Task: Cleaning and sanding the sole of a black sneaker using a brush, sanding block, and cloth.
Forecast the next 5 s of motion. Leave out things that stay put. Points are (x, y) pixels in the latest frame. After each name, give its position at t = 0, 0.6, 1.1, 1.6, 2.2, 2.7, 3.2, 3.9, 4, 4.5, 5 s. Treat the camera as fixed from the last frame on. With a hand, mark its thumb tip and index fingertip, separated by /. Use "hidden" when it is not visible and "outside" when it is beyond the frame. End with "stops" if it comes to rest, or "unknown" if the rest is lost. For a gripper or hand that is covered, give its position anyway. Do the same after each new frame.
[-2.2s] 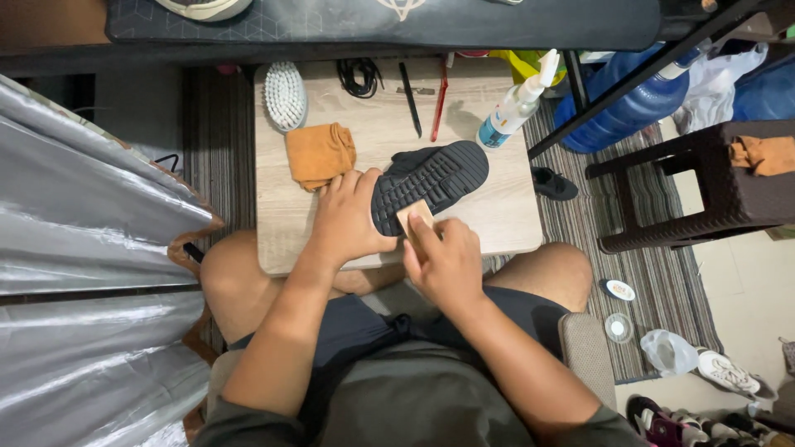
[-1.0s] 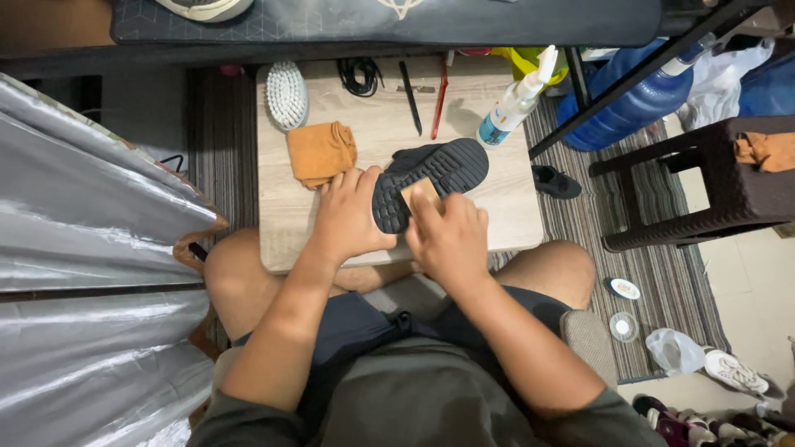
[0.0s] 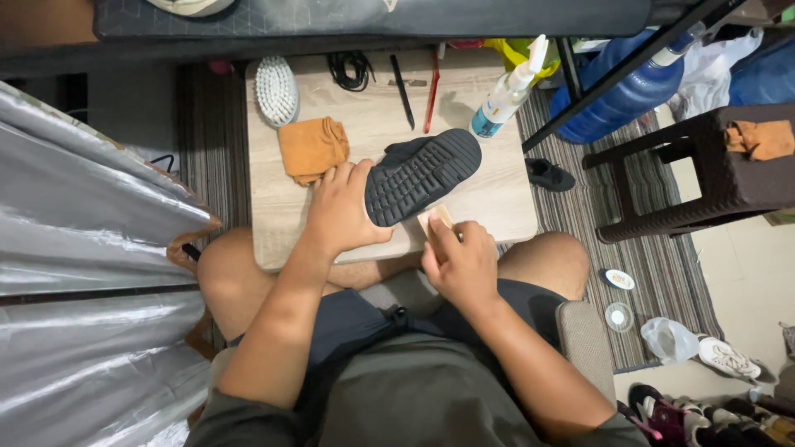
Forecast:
wooden brush with yellow bristles: (443, 233) (406, 162) (412, 182) (425, 220) (399, 149) (427, 223) (446, 196) (424, 199) (441, 183) (403, 226) (429, 192)
right hand: (429, 244)/(432, 221) (390, 175)/(389, 150) (398, 201)/(398, 172) (412, 240)/(414, 212) (381, 160)/(384, 136) (415, 239)/(416, 212) (433, 213)/(431, 188) (413, 215)/(408, 196) (428, 198)/(424, 178) (393, 243)/(387, 224) (416, 207)/(410, 187)

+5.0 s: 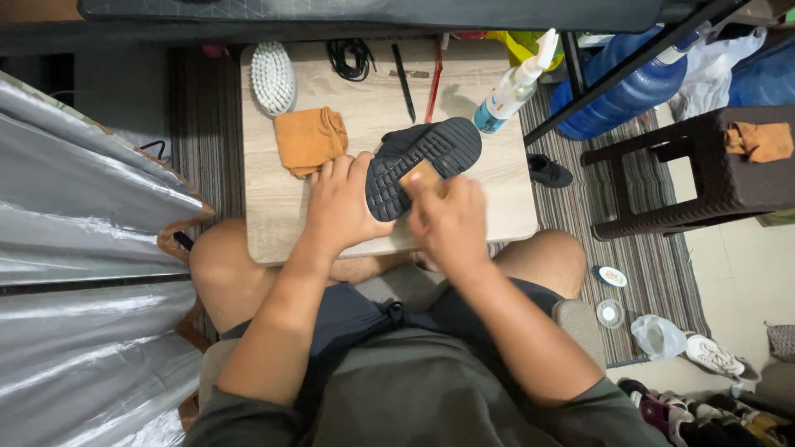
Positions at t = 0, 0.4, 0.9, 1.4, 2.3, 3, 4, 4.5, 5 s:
wooden brush with yellow bristles: (432, 189) (434, 186) (402, 223) (396, 143) (401, 157) (430, 213) (428, 188) (451, 200) (444, 180)
right hand: (418, 204)/(413, 182) (422, 201)/(417, 182) (390, 239)/(385, 221) (377, 154)/(381, 133) (383, 167)/(384, 144) (418, 228)/(419, 207) (414, 204)/(416, 180) (436, 214)/(437, 191) (436, 201)/(431, 186)

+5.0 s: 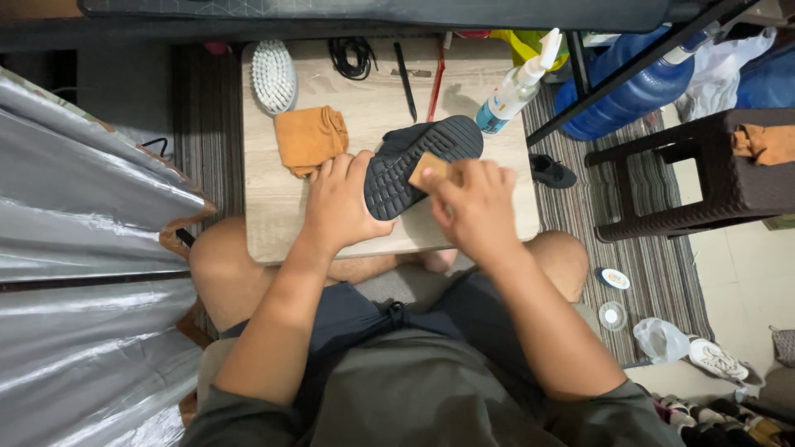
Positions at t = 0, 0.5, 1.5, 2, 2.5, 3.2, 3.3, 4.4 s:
black sneaker: (409, 166) (408, 166) (396, 185) (396, 185) (396, 185) (401, 180) stops
wooden brush with yellow bristles: (445, 180) (483, 216) (482, 201) stops
orange cloth: (311, 139) (311, 139) (310, 138) (295, 137) (477, 234) (408, 186) (400, 199) (402, 238)
left hand: (390, 226)/(370, 154) (390, 225)/(370, 155) (311, 151)/(261, 142) (314, 156)/(296, 173) (442, 316)/(473, 278) (384, 237)/(359, 163) (377, 229)/(359, 162) (377, 226)/(362, 163)
right hand: (436, 201)/(431, 186) (494, 208)/(493, 191) (504, 204)/(512, 192) (502, 234)/(516, 202) (493, 228)/(493, 211) (399, 212)/(388, 169) (391, 223)/(378, 182) (398, 263)/(376, 242)

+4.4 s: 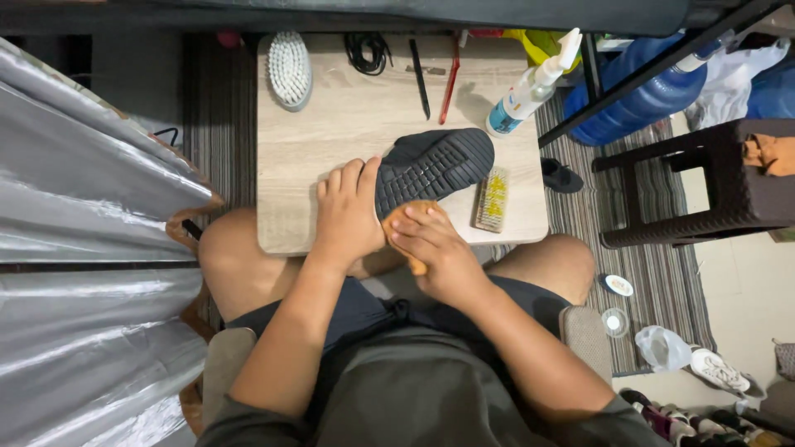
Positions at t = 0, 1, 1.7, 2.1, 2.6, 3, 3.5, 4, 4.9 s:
orange cloth: (414, 233) (451, 174) (473, 190) (462, 172) (455, 170) (468, 149) (442, 180) (425, 194) (436, 184)
left hand: (388, 221)/(377, 157) (400, 227)/(379, 156) (400, 227)/(378, 157) (400, 227)/(377, 157) (401, 227)/(378, 157) (402, 226)/(378, 156) (396, 227)/(378, 157) (388, 216)/(378, 157) (406, 231)/(380, 157)
right hand: (408, 259)/(388, 237) (438, 171)/(432, 166) (463, 194)/(472, 173) (430, 194)/(439, 175) (426, 190)/(428, 185) (442, 170)/(439, 171) (413, 201)/(414, 200) (394, 212)/(394, 211) (412, 205)/(410, 205)

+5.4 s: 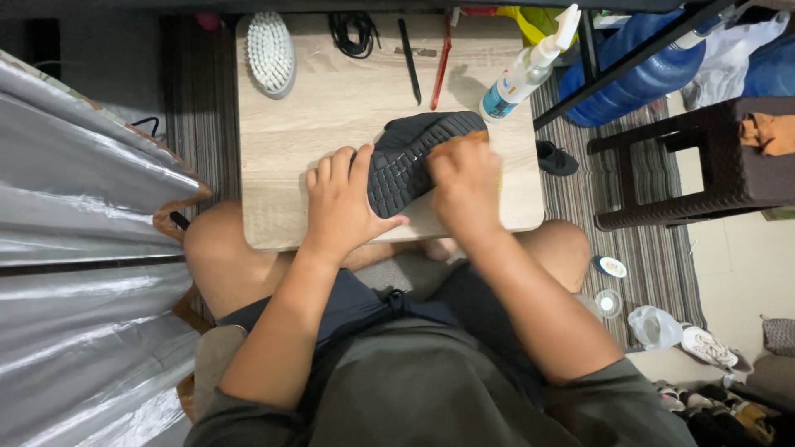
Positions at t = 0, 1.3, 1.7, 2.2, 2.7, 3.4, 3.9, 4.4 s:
orange cloth: (461, 149) (431, 257) (437, 267) (439, 273) (446, 284) (441, 258) (429, 265) (452, 146)
left hand: (403, 225)/(370, 144) (441, 260)/(407, 244) (429, 265)/(428, 239) (442, 304)/(439, 239) (419, 288)/(410, 289) (440, 275)/(420, 205) (395, 279)/(402, 195) (394, 217)/(354, 148)
right hand: (437, 163)/(430, 162) (444, 244)/(430, 230) (456, 249)/(448, 247) (447, 272)/(450, 267) (462, 280)/(461, 266) (445, 269)/(418, 241) (436, 270)/(420, 258) (432, 169)/(432, 151)

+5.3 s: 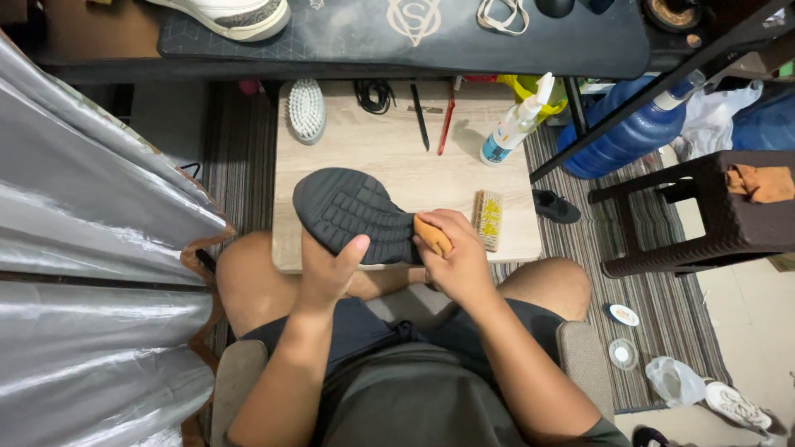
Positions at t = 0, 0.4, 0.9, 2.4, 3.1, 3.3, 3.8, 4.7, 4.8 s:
black sneaker: (371, 226) (390, 220) (387, 213) (398, 199) (386, 233) stops
orange cloth: (432, 236) (416, 224) (427, 265) (408, 247) (410, 195) (410, 205) (408, 222) (418, 235) (407, 262)
left hand: (366, 237)/(332, 191) (386, 219)/(352, 156) (367, 193)/(334, 152) (368, 172)/(355, 135) (384, 160)/(369, 154) (382, 159)/(372, 162) (383, 164)/(382, 161) (390, 171)/(383, 173) (385, 169)/(380, 173)
right hand: (414, 240)/(418, 218) (408, 237)/(407, 200) (418, 286)/(419, 254) (398, 266)/(395, 240) (410, 204)/(399, 174) (394, 219)/(396, 191) (401, 229)/(396, 204) (415, 242)/(408, 219) (404, 270)/(394, 248)

